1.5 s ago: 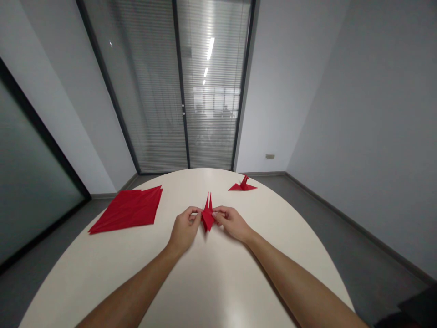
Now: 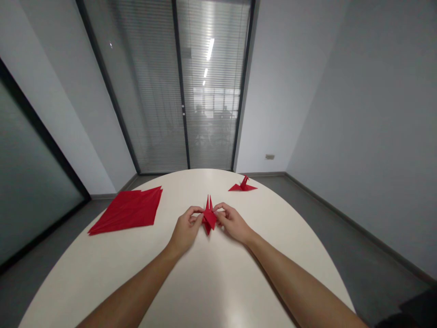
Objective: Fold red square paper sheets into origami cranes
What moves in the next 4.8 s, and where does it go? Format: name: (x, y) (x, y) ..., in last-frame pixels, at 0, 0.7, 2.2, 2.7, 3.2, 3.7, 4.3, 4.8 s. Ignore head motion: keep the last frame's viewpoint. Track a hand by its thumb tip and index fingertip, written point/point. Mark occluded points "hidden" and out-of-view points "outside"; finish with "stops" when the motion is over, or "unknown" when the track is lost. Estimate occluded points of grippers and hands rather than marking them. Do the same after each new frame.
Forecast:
right hand: (214, 213)/(213, 212) (214, 211)/(216, 214) (214, 217)/(215, 214) (217, 211)/(216, 210) (219, 212)/(217, 209) (219, 206)/(220, 203) (216, 209)/(216, 210) (217, 209)/(215, 209)

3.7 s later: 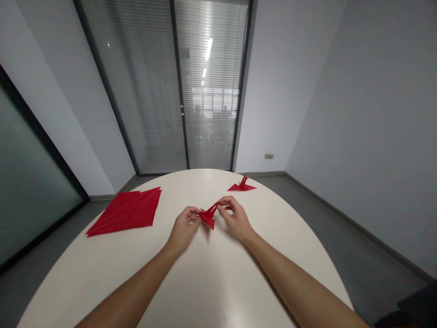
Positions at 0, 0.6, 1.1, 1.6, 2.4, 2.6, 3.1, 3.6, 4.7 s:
left hand: (203, 217)/(201, 213) (202, 217)/(201, 214) (203, 217)/(202, 214) (203, 217)/(203, 215) (204, 217)/(205, 215) (205, 218)/(206, 215) (206, 220)/(207, 216) (207, 220)/(205, 215) (201, 220)/(208, 219)
right hand: (219, 206)/(219, 204) (215, 209)/(215, 210) (216, 209)/(214, 209) (215, 209)/(215, 207) (212, 216)/(210, 212) (212, 216)/(210, 214) (212, 216)/(212, 209) (216, 208)/(215, 205) (218, 208)/(215, 206)

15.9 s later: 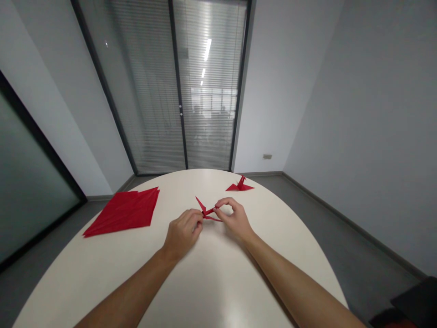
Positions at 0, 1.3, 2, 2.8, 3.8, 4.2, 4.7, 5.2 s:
left hand: (198, 221)/(202, 224) (197, 221)/(202, 224) (198, 221)/(201, 221) (201, 221)/(202, 221) (201, 215)/(194, 205) (196, 212)/(198, 210) stops
right hand: (216, 209)/(218, 208) (213, 215)/(212, 216) (213, 213)/(213, 209) (212, 213)/(212, 203) (207, 221)/(208, 207) (206, 223)/(204, 216) (206, 226)/(203, 221) (207, 223)/(205, 217)

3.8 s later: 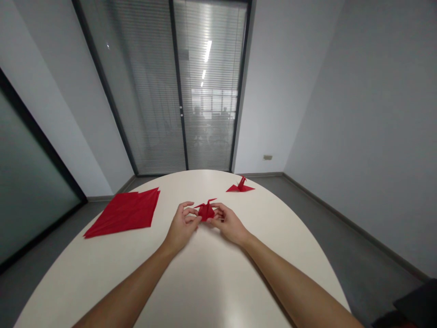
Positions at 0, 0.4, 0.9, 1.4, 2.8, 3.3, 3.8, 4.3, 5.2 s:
red origami crane: (206, 212) (203, 218) stops
left hand: (201, 216)/(194, 206) (196, 212)/(198, 211) (194, 212)/(194, 211) (195, 213)/(195, 212) (196, 213)/(195, 214) (197, 214)/(195, 216) (198, 213)/(192, 212) (199, 213)/(197, 214) (198, 212)/(191, 210)
right hand: (207, 222)/(207, 208) (206, 223)/(203, 217) stops

